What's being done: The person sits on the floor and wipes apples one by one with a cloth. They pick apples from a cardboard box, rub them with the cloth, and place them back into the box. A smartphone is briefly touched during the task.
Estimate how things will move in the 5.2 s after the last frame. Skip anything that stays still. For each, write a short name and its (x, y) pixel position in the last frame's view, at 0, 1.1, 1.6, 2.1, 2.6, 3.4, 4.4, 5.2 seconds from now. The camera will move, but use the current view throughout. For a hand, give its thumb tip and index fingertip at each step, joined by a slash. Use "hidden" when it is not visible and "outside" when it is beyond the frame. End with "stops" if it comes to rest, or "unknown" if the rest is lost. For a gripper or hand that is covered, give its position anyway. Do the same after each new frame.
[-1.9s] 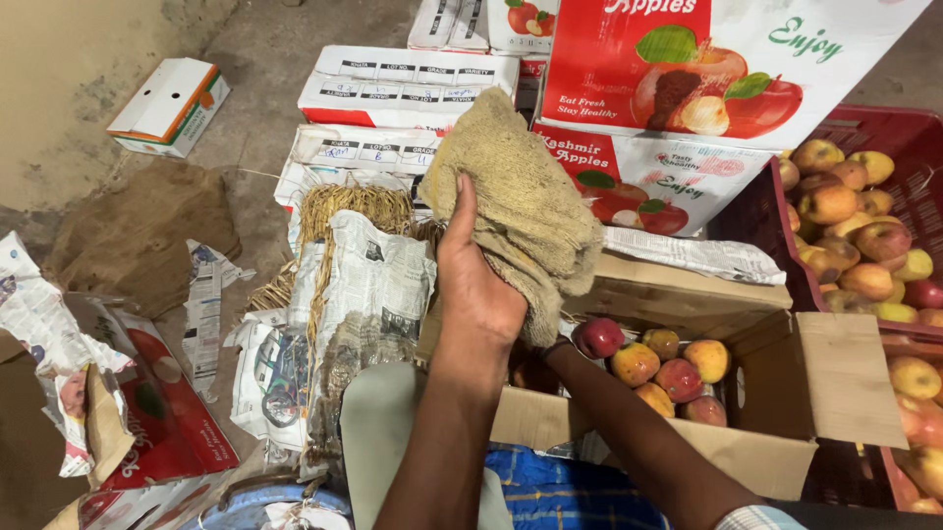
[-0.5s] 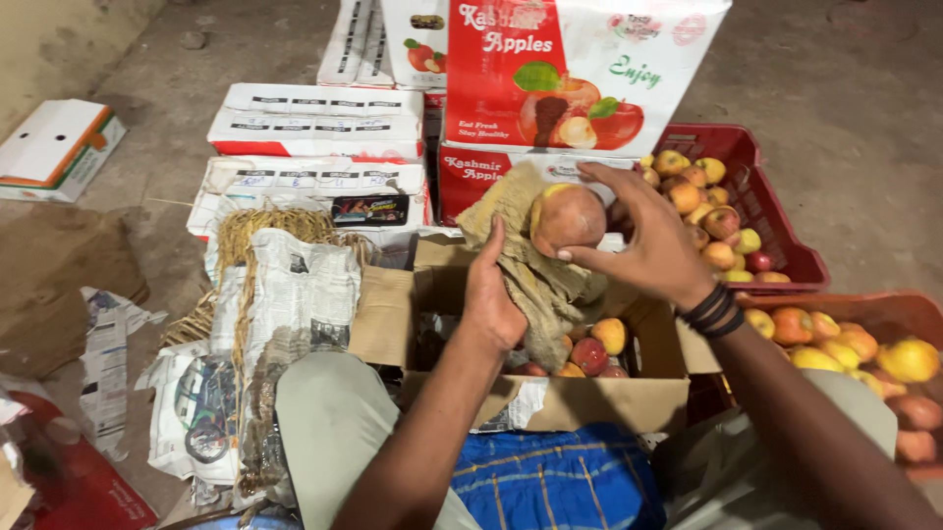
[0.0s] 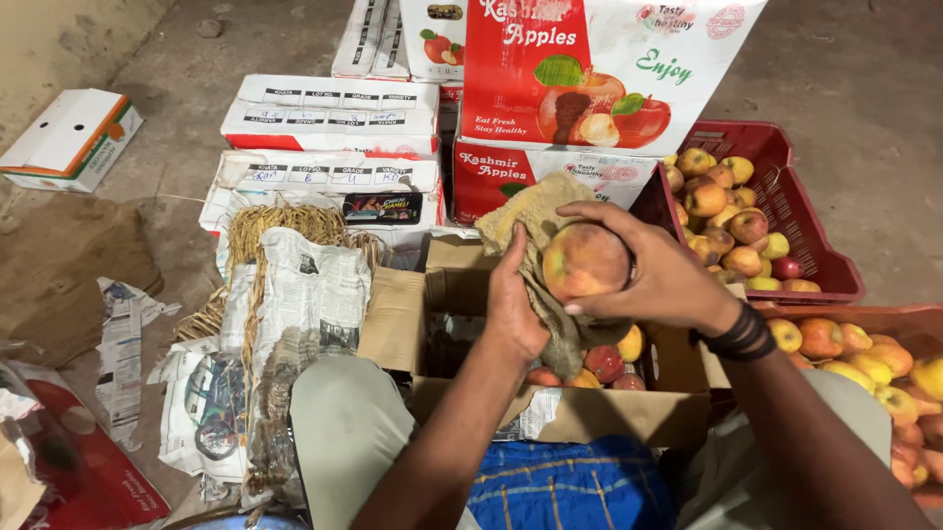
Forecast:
beige wiping cloth: (538, 258) (569, 295) (547, 278) (555, 289) (564, 300) (575, 299) (548, 292) (536, 272)
yellow-orange apple: (585, 264) (589, 241) (593, 248) (579, 237) (573, 243) (579, 237) (572, 238) (576, 244)
right hand: (574, 311)/(566, 216) (611, 245)/(608, 185) (615, 267)/(601, 210) (594, 274)/(592, 194) (603, 255)/(602, 197) (593, 274)/(607, 197) (575, 285)/(587, 192) (570, 287)/(603, 187)

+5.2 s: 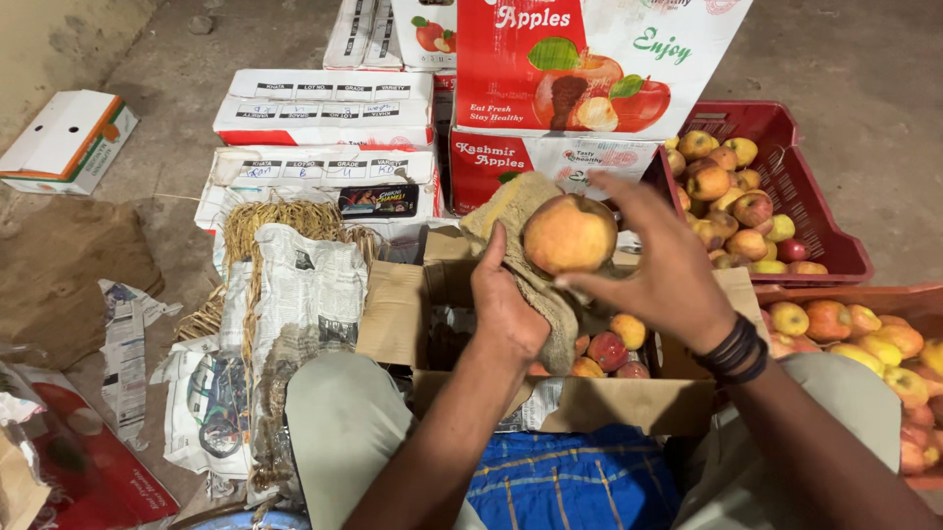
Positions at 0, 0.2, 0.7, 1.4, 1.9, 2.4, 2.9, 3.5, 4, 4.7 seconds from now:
beige wiping cloth: (530, 265) (527, 263) (530, 267) (523, 259) (510, 240) (529, 273) (574, 297) (570, 301) (547, 290) (536, 227)
yellow-orange apple: (569, 236) (571, 237) (565, 224) (561, 232) (568, 230) (573, 242) (577, 237) (580, 249) (581, 251) (579, 290)
left hand: (498, 222)/(544, 210) (496, 221)/(543, 210) (490, 220)/(542, 210) (482, 221)/(542, 208) (485, 217)/(540, 203) (504, 230)/(557, 216) (514, 235)/(561, 225) (514, 236)/(563, 225) (515, 229)/(568, 224) (510, 230)/(578, 244)
right hand: (564, 280)/(596, 175) (566, 283)/(598, 172) (579, 261)/(594, 177) (595, 232)/(580, 203) (576, 250)/(584, 222) (572, 286)/(567, 204) (585, 241)/(590, 189) (608, 222)/(603, 195) (590, 265)/(576, 204) (592, 314)/(574, 216)

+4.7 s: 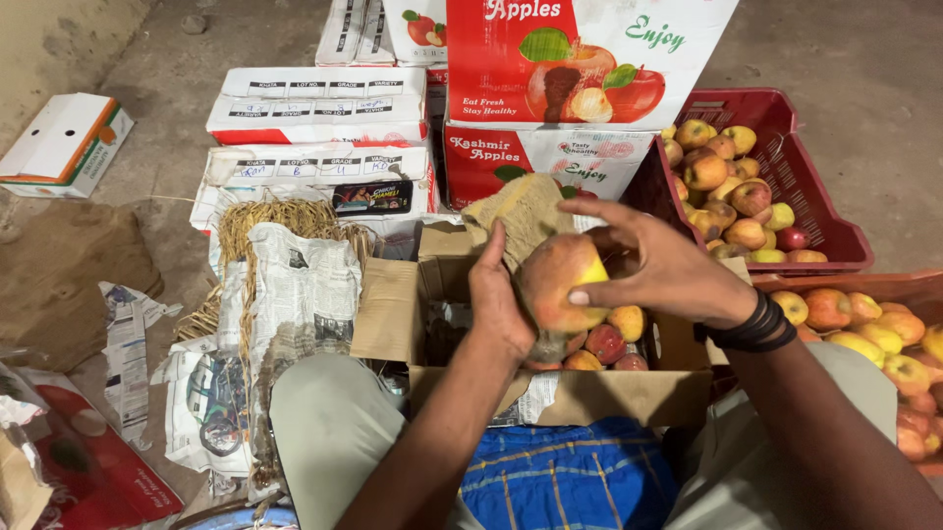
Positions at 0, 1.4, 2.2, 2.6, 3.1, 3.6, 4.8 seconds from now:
beige wiping cloth: (523, 221) (554, 280) (526, 221) (567, 292) (561, 309) (555, 305) (542, 289)
yellow-orange apple: (564, 283) (585, 218) (568, 257) (586, 224) (566, 260) (563, 251) (561, 239)
left hand: (497, 225)/(566, 237) (499, 222)/(550, 212) (492, 218)/(551, 209) (509, 225)/(568, 219) (507, 229)/(569, 232) (506, 228)/(559, 226) (496, 229)/(547, 217)
right hand: (576, 307)/(558, 209) (572, 263)/(584, 172) (573, 301)/(567, 207) (581, 275)/(580, 174) (579, 304)/(566, 209) (578, 300)/(574, 196) (574, 304)/(566, 190)

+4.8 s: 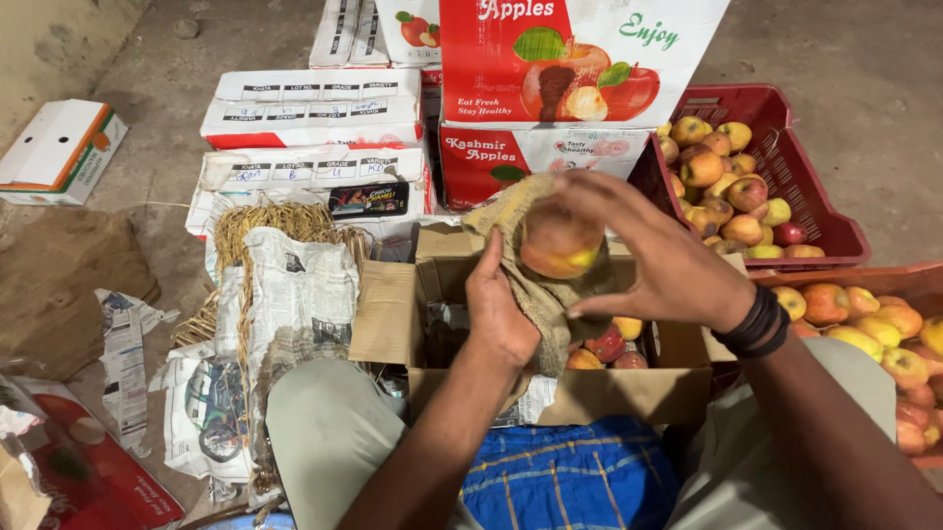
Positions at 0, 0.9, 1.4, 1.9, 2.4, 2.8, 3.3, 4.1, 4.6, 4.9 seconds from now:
beige wiping cloth: (542, 287) (516, 224) (527, 252) (472, 239) (501, 237) (493, 242) (474, 231) (510, 199) (530, 274) (521, 204)
yellow-orange apple: (560, 237) (546, 288) (284, 419) hidden hidden hidden hidden hidden hidden hidden
red apple with yellow patch: hidden hidden hidden (533, 314) (552, 292) (571, 269) (606, 228) (519, 260) (533, 220) (531, 230)
left hand: (495, 228)/(546, 215) (475, 231)/(528, 226) (475, 231)/(518, 211) (414, 226)/(447, 201) (437, 222)/(470, 198) (434, 228)/(470, 209) (414, 226)/(449, 205) (462, 219)/(509, 211) (477, 219)/(521, 209) (471, 221)/(516, 207)
right hand: (574, 302)/(565, 188) (554, 345)/(530, 243) (371, 451)/(324, 320) (610, 215)/(594, 215) (519, 321)/(527, 316) (510, 300)/(521, 297) (628, 229)/(598, 187) (537, 256)/(524, 216) (540, 258)/(541, 189) (540, 258)/(549, 190)

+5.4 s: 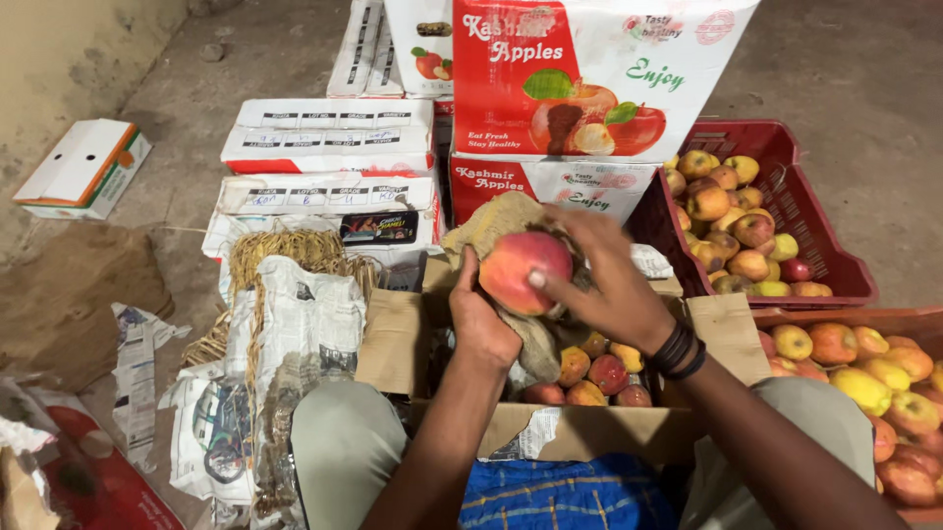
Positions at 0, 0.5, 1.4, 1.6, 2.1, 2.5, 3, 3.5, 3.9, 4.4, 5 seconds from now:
beige wiping cloth: (504, 236) (522, 242) (515, 302) (514, 299) (545, 314) (514, 260) (506, 252) (505, 265) (534, 287) (536, 265) (516, 298)
red apple with yellow patch: (525, 272) (536, 289) (534, 263) (541, 275) (551, 246) (547, 289) (606, 221) (610, 222) (573, 267) (661, 201) (567, 257)
left hand: (465, 249)/(513, 238) (471, 254)/(518, 242) (471, 260)/(516, 243) (476, 254)/(525, 241) (491, 254)/(549, 247) (473, 247)/(521, 239) (421, 238)/(474, 214) (452, 237)/(440, 220) (497, 251)/(530, 240) (482, 250)/(516, 233) (478, 264)/(532, 241)
right hand: (537, 283)/(546, 215) (548, 270)/(535, 248) (532, 298)/(542, 217) (541, 299)/(543, 235) (546, 295)/(565, 202) (553, 323)/(543, 237) (662, 189)/(587, 185) (659, 187)/(589, 198) (587, 278)/(571, 231) (654, 236)/(672, 158) (537, 310)/(587, 215)

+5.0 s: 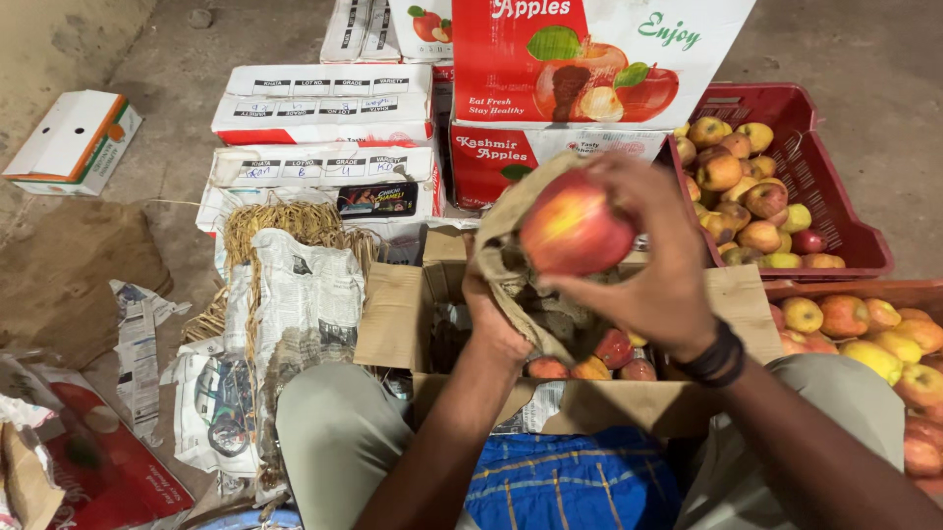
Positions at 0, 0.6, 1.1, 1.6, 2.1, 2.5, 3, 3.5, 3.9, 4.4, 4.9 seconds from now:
beige wiping cloth: (519, 272) (511, 255) (531, 292) (515, 290) (504, 278) (514, 286) (512, 271) (496, 231) (528, 290) (525, 278) (502, 230)
red apple with yellow patch: (576, 225) (589, 252) (566, 272) (532, 241) (534, 244) (549, 271) (563, 284) (546, 286) (546, 230) (564, 226) (535, 291)
left hand: (480, 236)/(537, 212) (467, 236)/(537, 205) (498, 222)/(548, 212) (472, 229)/(523, 207) (466, 231)/(516, 208) (488, 227)/(535, 219) (486, 241)/(530, 216) (458, 241)/(502, 217) (503, 231)/(554, 220) (501, 233)/(545, 219) (480, 250)/(524, 227)
right hand: (542, 284)/(599, 180) (580, 295)/(600, 184) (554, 296)/(552, 231) (534, 291)/(545, 198) (544, 287)/(542, 205) (559, 240)/(551, 240) (554, 298)/(546, 235) (555, 330)/(543, 227) (548, 283)/(575, 187) (561, 285)/(574, 172) (536, 334)/(524, 259)

